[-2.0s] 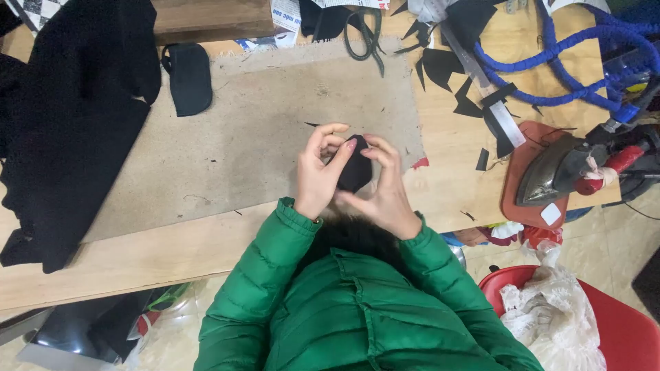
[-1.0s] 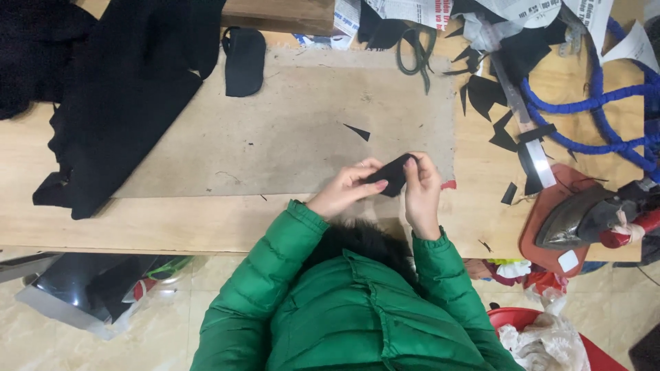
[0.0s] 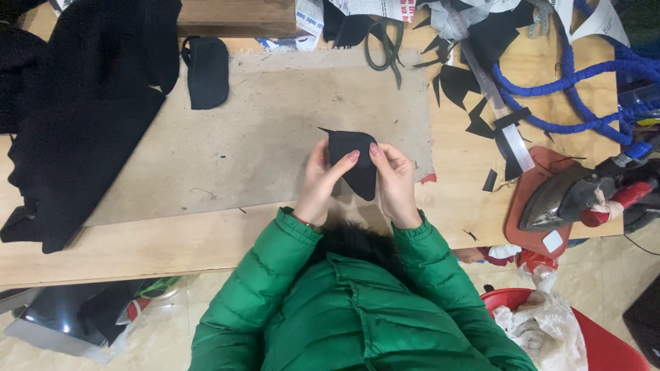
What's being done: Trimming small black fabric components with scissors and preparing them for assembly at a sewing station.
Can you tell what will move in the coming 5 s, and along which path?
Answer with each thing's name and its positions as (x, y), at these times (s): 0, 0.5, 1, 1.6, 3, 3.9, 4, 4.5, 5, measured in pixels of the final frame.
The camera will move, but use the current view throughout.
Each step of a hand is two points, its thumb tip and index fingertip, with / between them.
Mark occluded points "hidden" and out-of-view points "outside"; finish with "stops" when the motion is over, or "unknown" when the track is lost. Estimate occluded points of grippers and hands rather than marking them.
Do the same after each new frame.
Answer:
small black fabric piece with curved edge: (354, 162) (337, 148) (329, 142) (348, 146) (353, 154) stops
large tailor's scissors with dark green handles: (385, 36) (385, 36) (387, 37) (467, 171) (388, 182) stops
left hand: (365, 151)/(346, 137) (331, 126)/(334, 131) (314, 123)/(318, 123) (363, 138)/(352, 127) (372, 147)/(367, 132) (374, 149)/(369, 134) stops
right hand: (375, 148)/(367, 150) (397, 82)/(399, 73) (393, 70)/(406, 55) (431, 188)/(481, 174) (413, 224)/(376, 216) (406, 226)/(383, 181) (406, 224)/(384, 179) (408, 224)/(384, 180) (412, 224)/(377, 200)

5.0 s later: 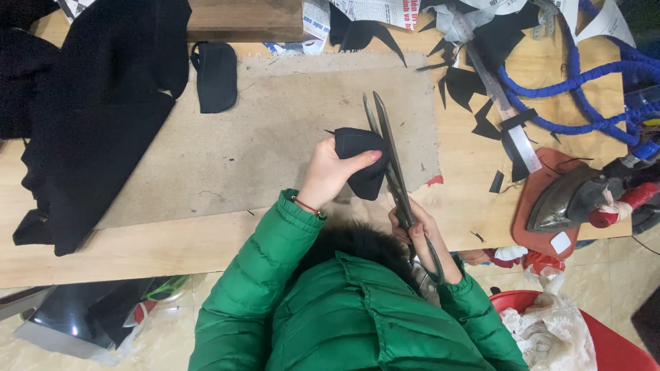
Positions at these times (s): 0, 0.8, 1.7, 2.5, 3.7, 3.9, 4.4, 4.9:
small black fabric piece with curved edge: (363, 161) (358, 163) (348, 174) (346, 176) (340, 177) (335, 178) (309, 179) (294, 164)
large tailor's scissors with dark green handles: (398, 189) (397, 191) (394, 195) (393, 198) (389, 199) (386, 199) (364, 192) (340, 187)
left hand: (379, 155)/(376, 143) (373, 158)/(370, 144) (366, 169)/(365, 162) (366, 172)/(361, 169) (361, 174)/(357, 168) (356, 175)/(352, 171) (329, 173)/(327, 167) (305, 149)/(305, 143)
right hand: (420, 227)/(384, 204) (415, 225)/(385, 203) (432, 231)/(381, 213) (426, 231)/(384, 203) (421, 231)/(386, 226) (417, 230)/(385, 229) (394, 218)/(374, 225) (376, 212)/(344, 223)

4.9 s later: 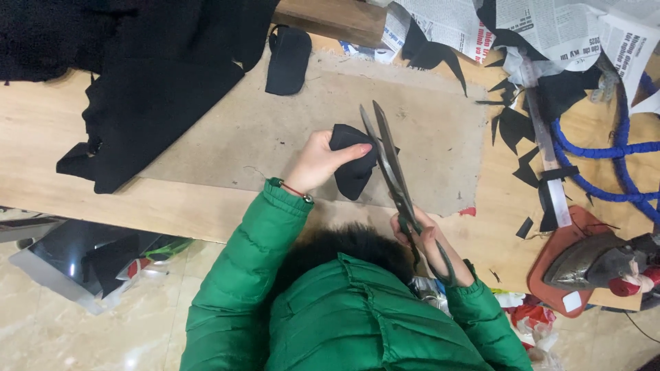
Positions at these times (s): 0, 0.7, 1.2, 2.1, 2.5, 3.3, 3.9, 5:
small black fabric piece with curved edge: (354, 161) (354, 158) (355, 158) (354, 162) (352, 162) (286, 147) hidden (267, 145)
small black fabric piece with rounded corners: (288, 61) (288, 61) (288, 61) (288, 61) (288, 61) (288, 61) (299, 59) (392, 145)
large tailor's scissors with dark green handles: (400, 194) (395, 188) (395, 188) (396, 191) (396, 192) (393, 189) (395, 203) (454, 144)
left hand: (370, 149)/(369, 143) (371, 146)/(369, 139) (372, 146)/(370, 139) (369, 149)/(367, 143) (369, 150)/(367, 144) (303, 129)/(293, 126) (298, 63)/(282, 53) (369, 156)/(372, 150)
right hand: (438, 226)/(390, 229) (425, 224)/(386, 221) (424, 221)/(388, 222) (423, 223)/(392, 227) (422, 223)/(391, 228) (412, 212)/(385, 203) (398, 224)/(389, 203) (450, 147)/(424, 136)

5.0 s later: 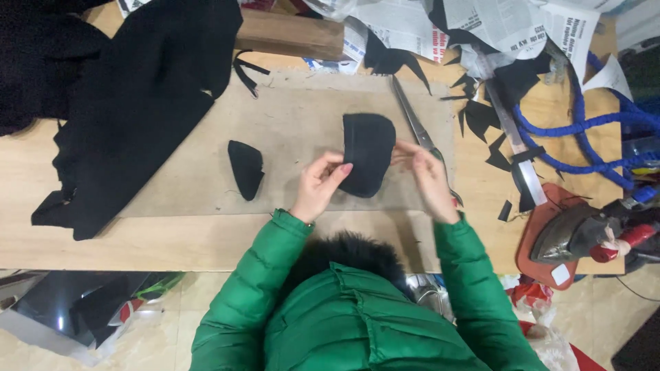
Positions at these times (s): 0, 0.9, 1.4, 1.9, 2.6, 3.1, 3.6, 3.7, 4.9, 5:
small black fabric piece with rounded corners: (366, 154) (365, 170) (366, 185) (371, 196) (377, 205) (354, 185) (403, 188) (404, 185) (464, 212) (460, 210)
left hand: (346, 167)/(348, 161) (355, 163)/(352, 162) (357, 167)/(362, 159) (374, 175)/(370, 176) (394, 207)/(393, 198) (346, 175)/(348, 165) (384, 216)/(375, 203) (376, 208)/(372, 204) (427, 218)/(426, 206) (420, 201)/(419, 198)
right hand: (420, 149)/(395, 141) (396, 155)/(375, 161) (370, 170)/(364, 161) (373, 176)/(364, 160) (388, 180)/(383, 175) (364, 195)/(369, 197) (413, 169)/(425, 173) (414, 170)/(427, 171) (455, 224)/(477, 220) (449, 230)/(472, 225)

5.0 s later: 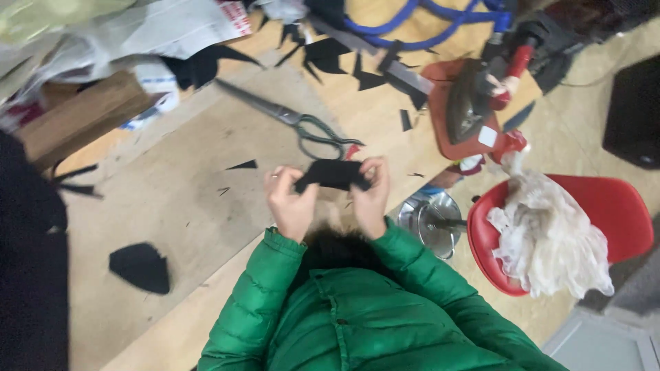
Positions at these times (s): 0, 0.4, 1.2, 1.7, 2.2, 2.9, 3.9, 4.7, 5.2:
small black fabric piece with rounded corners: (333, 174) (350, 161) (247, 199) (206, 235) (192, 225) (150, 231) (307, 207) (352, 195) (343, 202)
large tailor's scissors with dark green handles: (291, 117) (291, 117) (291, 117) (286, 106) (295, 79) stops
small triangular black fabric scrap: (244, 165) (244, 165) (244, 165) (244, 165) (246, 167) (229, 192) (296, 122) stops
left hand: (311, 180)/(304, 181) (324, 147)/(313, 139) (235, 201)/(217, 195) (186, 245)/(186, 240) (182, 238)/(180, 223) (132, 244)/(131, 228) (305, 202)/(308, 198) (334, 191)/(334, 188) (335, 195)/(341, 193)
right hand: (355, 184)/(366, 169) (376, 170)/(383, 167) (307, 189)/(310, 174) (292, 116)/(294, 99) (249, 170)/(253, 161) (230, 197)/(229, 187) (309, 201)/(312, 192) (357, 194)/(360, 188) (366, 183)/(349, 186)

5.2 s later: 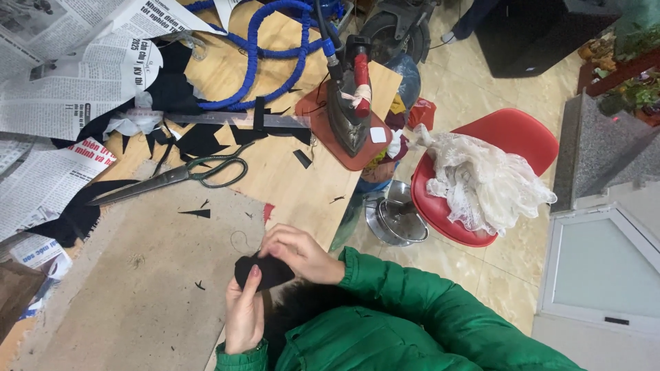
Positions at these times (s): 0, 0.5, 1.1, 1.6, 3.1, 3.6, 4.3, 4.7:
small black fabric piece with rounded corners: (264, 272) (273, 272) (273, 257) (248, 259) (230, 274) (224, 278) (218, 273) (221, 285)
left hand: (257, 267)/(264, 260) (268, 268)/(270, 252) (275, 245)/(276, 242) (234, 251)/(239, 251) (212, 260)/(210, 255) (213, 265)/(211, 262) (228, 275)/(191, 260) (213, 283)/(189, 264)
right hand: (270, 247)/(260, 256) (259, 253)/(262, 257) (259, 225)/(257, 228) (225, 229)/(231, 238) (230, 249)/(234, 232) (226, 258)/(231, 247) (229, 267)/(220, 259) (220, 282)/(203, 270)

